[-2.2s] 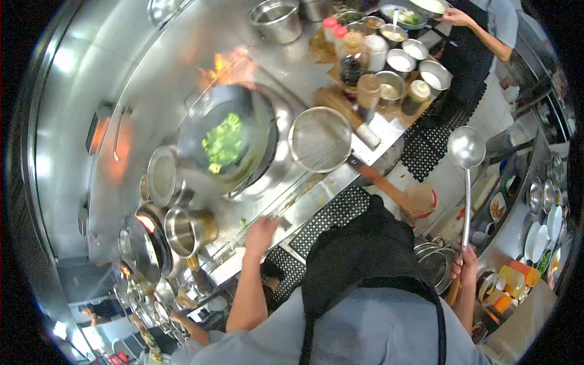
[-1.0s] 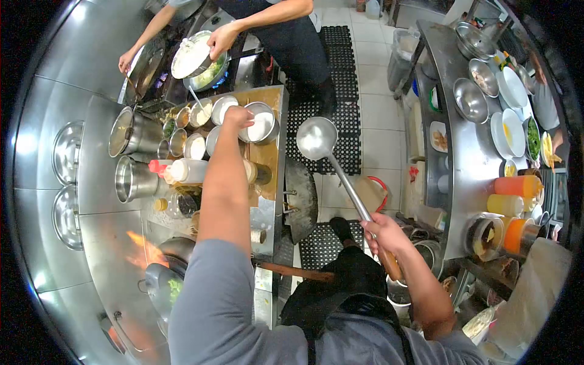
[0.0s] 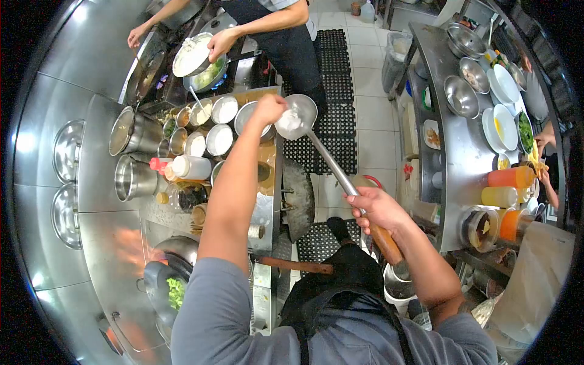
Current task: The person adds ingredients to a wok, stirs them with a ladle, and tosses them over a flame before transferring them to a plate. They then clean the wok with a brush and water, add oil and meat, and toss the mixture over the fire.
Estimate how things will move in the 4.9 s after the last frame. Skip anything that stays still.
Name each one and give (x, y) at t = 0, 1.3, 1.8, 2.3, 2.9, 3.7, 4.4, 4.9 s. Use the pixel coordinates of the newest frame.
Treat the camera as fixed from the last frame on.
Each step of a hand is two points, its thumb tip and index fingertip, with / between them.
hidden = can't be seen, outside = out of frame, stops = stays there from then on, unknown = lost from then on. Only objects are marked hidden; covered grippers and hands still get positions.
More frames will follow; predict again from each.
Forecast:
long steel ladle with wooden handle: (333, 166) (332, 167) (300, 206) (201, 327) (185, 310) (186, 323) (188, 318) (188, 314)
black wok with loop handles: (168, 290) (168, 290) (168, 290) (168, 290) (168, 290) (181, 297) (198, 310) (193, 303)
pale pink cloth: hidden hidden hidden (263, 352) (240, 360) (211, 339) (244, 349) (237, 340)
green broccoli florets: (176, 292) (176, 292) (176, 292) (176, 292) (189, 299) (178, 314) (178, 305) (183, 302)
left hand: (283, 107)/(282, 106) (286, 109)/(287, 103) (215, 286)/(206, 278) (260, 350)/(260, 355) (239, 356)/(237, 350) (204, 333)/(206, 328) (234, 342)/(233, 336) (231, 333)/(231, 329)
right hand: (349, 198)/(346, 200) (348, 200)/(345, 200) (361, 255)/(359, 244) (222, 333)/(226, 327) (203, 308)/(200, 299) (203, 317)/(197, 309) (204, 304)/(194, 298) (200, 297)/(193, 293)

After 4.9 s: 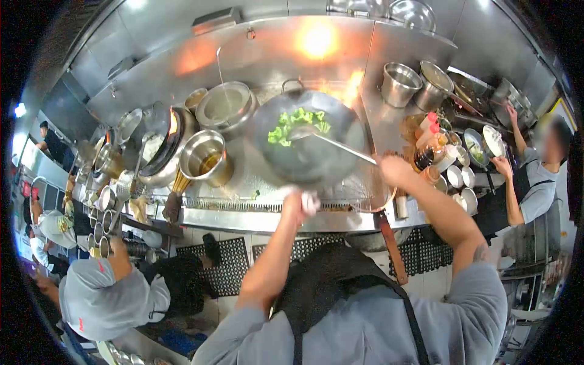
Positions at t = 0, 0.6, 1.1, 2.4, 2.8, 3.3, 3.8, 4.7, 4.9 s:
long steel ladle with wooden handle: (342, 146) (344, 144) (354, 161) (339, 136) (336, 125) (368, 163) (461, 285) (472, 265) (480, 263)
black wok with loop handles: (306, 139) (306, 136) (305, 144) (309, 125) stops
pale pink cloth: (307, 201) (309, 190) (304, 191) (287, 176) (254, 208) (264, 211) stops
green broccoli florets: (297, 124) (293, 134) (293, 148) (298, 130) (301, 124) stops
left hand: (301, 190)/(308, 190) (303, 178)/(309, 180) (299, 178)/(304, 177) (283, 167)/(291, 166) (259, 208)/(261, 210) (253, 197)/(243, 189) (483, 207)/(482, 204) (480, 209)/(481, 206) (478, 224)/(477, 223)
right hand: (382, 170)/(378, 159) (383, 167)/(379, 157) (399, 179)/(394, 170) (373, 173)/(373, 159) (363, 153)/(363, 142) (385, 200)/(376, 198) (440, 324)/(437, 320) (461, 280)/(458, 281) (470, 275)/(467, 278)

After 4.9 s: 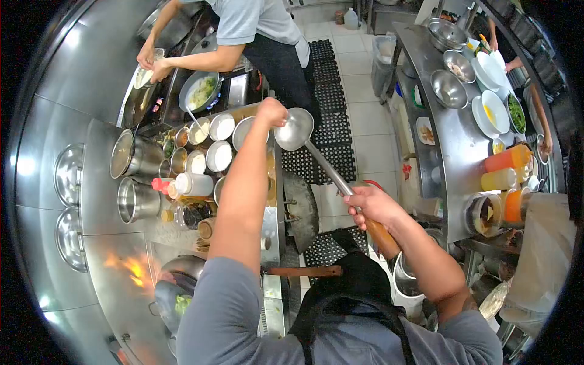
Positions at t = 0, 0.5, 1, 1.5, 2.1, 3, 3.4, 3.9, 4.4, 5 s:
long steel ladle with wooden handle: (328, 168) (315, 206) (202, 325) (205, 341) (200, 336) (197, 332) (189, 323) (194, 331) (199, 332) (196, 327)
black wok with loop handles: (173, 299) (173, 299) (173, 299) (173, 299) (173, 299) (191, 308) (193, 304) (200, 314) (202, 315) (206, 317)
pale pink cloth: outside outside outside (277, 352) (249, 361) (225, 347) (226, 337) (240, 347) (246, 347) (253, 348)
green broccoli florets: (182, 304) (182, 304) (182, 304) (182, 304) (182, 304) (182, 304) (191, 317) (193, 319) (176, 317) (179, 321)
left hand: (280, 118)/(279, 119) (269, 134)/(271, 127) (222, 362)/(215, 360) (274, 353)/(277, 356) (243, 363)/(240, 354) (213, 347)/(218, 339) (220, 333)/(220, 330) (235, 344)/(233, 341) (240, 345)/(239, 343) (246, 346)/(243, 344)
right hand: (344, 199)/(348, 202) (351, 252)/(344, 242) (236, 341)/(241, 331) (217, 340)/(220, 336) (212, 332)/(214, 328) (212, 328)/(215, 324) (207, 317)/(204, 310) (205, 318)/(199, 314) (213, 314)/(198, 311) (209, 308)/(196, 308)

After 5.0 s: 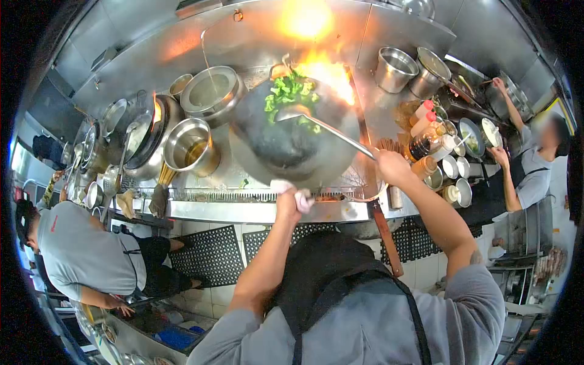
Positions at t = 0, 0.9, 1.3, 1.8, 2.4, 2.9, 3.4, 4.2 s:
long steel ladle with wooden handle: (334, 131) (353, 147) (336, 134) (345, 146) (346, 144) (346, 148) (263, 116) (236, 92)
black wok with loop handles: (295, 130) (295, 122) (296, 125) (295, 131) (295, 122) (297, 124) (289, 117) (295, 115)
pale pink cloth: (300, 197) (295, 180) (294, 166) (290, 183) (291, 185) (291, 180) (286, 157) (285, 156)
green broccoli florets: (290, 96) (286, 115) (275, 128) (287, 122) (288, 114) (282, 109) (273, 117) (273, 117)
left hand: (295, 186)/(296, 182) (292, 168)/(294, 167) (291, 155)/(294, 155) (287, 170)/(291, 169) (289, 170)/(294, 169) (290, 171)/(294, 170) (291, 147)/(295, 149) (293, 148)/(295, 151)
right hand: (378, 160)/(371, 143) (403, 172)/(393, 157) (384, 156)/(373, 145) (397, 168)/(386, 155) (394, 166)/(383, 153) (379, 196)/(380, 177) (304, 159)/(302, 138) (293, 98)/(276, 85)

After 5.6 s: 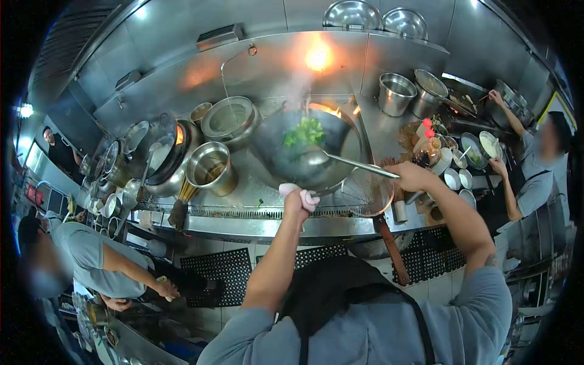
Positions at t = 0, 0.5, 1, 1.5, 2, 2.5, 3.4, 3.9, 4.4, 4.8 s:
long steel ladle with wooden handle: (351, 162) (342, 156) (334, 148) (344, 158) (350, 152) (371, 168) (309, 154) (319, 145) (279, 144) (303, 143)
black wok with loop handles: (306, 151) (302, 149) (304, 146) (306, 148) (304, 147) (298, 140) (305, 138) (286, 106) (289, 131) (287, 136)
pale pink cloth: (305, 197) (305, 202) (306, 200) (302, 181) (298, 182) (300, 179) (295, 181) (281, 163) (279, 177) (280, 178)
green broccoli florets: (305, 133) (297, 124) (297, 139) (299, 150) (304, 145) (301, 139) (298, 135) (297, 121) (262, 122) (281, 118)
left hand: (302, 185)/(305, 186) (300, 194)/(303, 193) (303, 190)/(304, 191) (294, 168)/(299, 168) (298, 173)/(301, 174) (295, 169)/(296, 168) (292, 175)/(295, 175) (288, 169)/(280, 168) (278, 165)/(281, 164) (275, 168)/(279, 168)
right hand: (394, 183)/(383, 170) (383, 183)/(375, 166) (376, 171)/(368, 158) (383, 175)/(373, 164) (386, 191)/(384, 173) (390, 219)/(396, 202) (319, 156)/(316, 160) (327, 162)/(332, 165) (288, 151)/(284, 154) (320, 162)/(316, 164)

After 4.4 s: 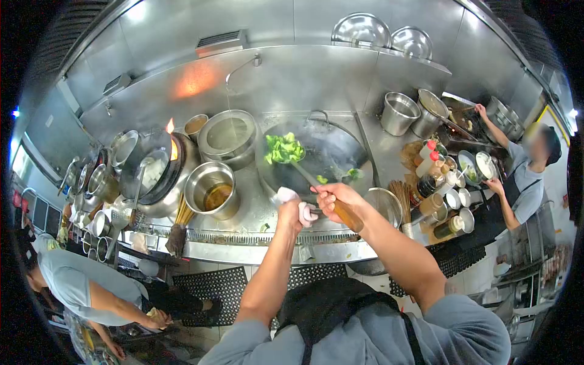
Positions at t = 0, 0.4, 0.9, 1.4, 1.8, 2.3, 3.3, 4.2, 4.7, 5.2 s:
long steel ladle with wooden handle: (308, 177) (339, 180) (338, 174) (306, 158) (317, 182) (310, 170) (349, 180) (353, 183) (370, 207) (237, 354)
black wok with loop handles: (312, 160) (309, 164) (291, 136) (301, 155) (304, 164) (304, 164) (303, 148) (316, 161) stops
pale pink cloth: (301, 209) (302, 210) (290, 189) (288, 201) (287, 214) (288, 214) (302, 221) (315, 204) (287, 265) outside
green broccoli florets: (284, 149) (310, 147) (306, 146) (280, 129) (291, 153) (284, 132) (321, 147) (330, 155) (308, 184) outside
left hand: (300, 196)/(303, 195) (296, 199)/(301, 199) (305, 195)/(302, 194) (289, 195)/(292, 194) (290, 211)/(292, 208) (291, 212)/(290, 209) (306, 219)/(305, 214) (315, 196)/(319, 195) (276, 253)/(283, 253) outside/(265, 364)
right hand: (318, 185)/(314, 188) (358, 200)/(353, 201) (348, 191)/(351, 193) (316, 167)/(313, 169) (328, 195)/(338, 200) (322, 191)/(317, 186) (369, 192)/(362, 194) (368, 203)/(365, 200) (420, 230)/(405, 224) (279, 346)/(266, 343)

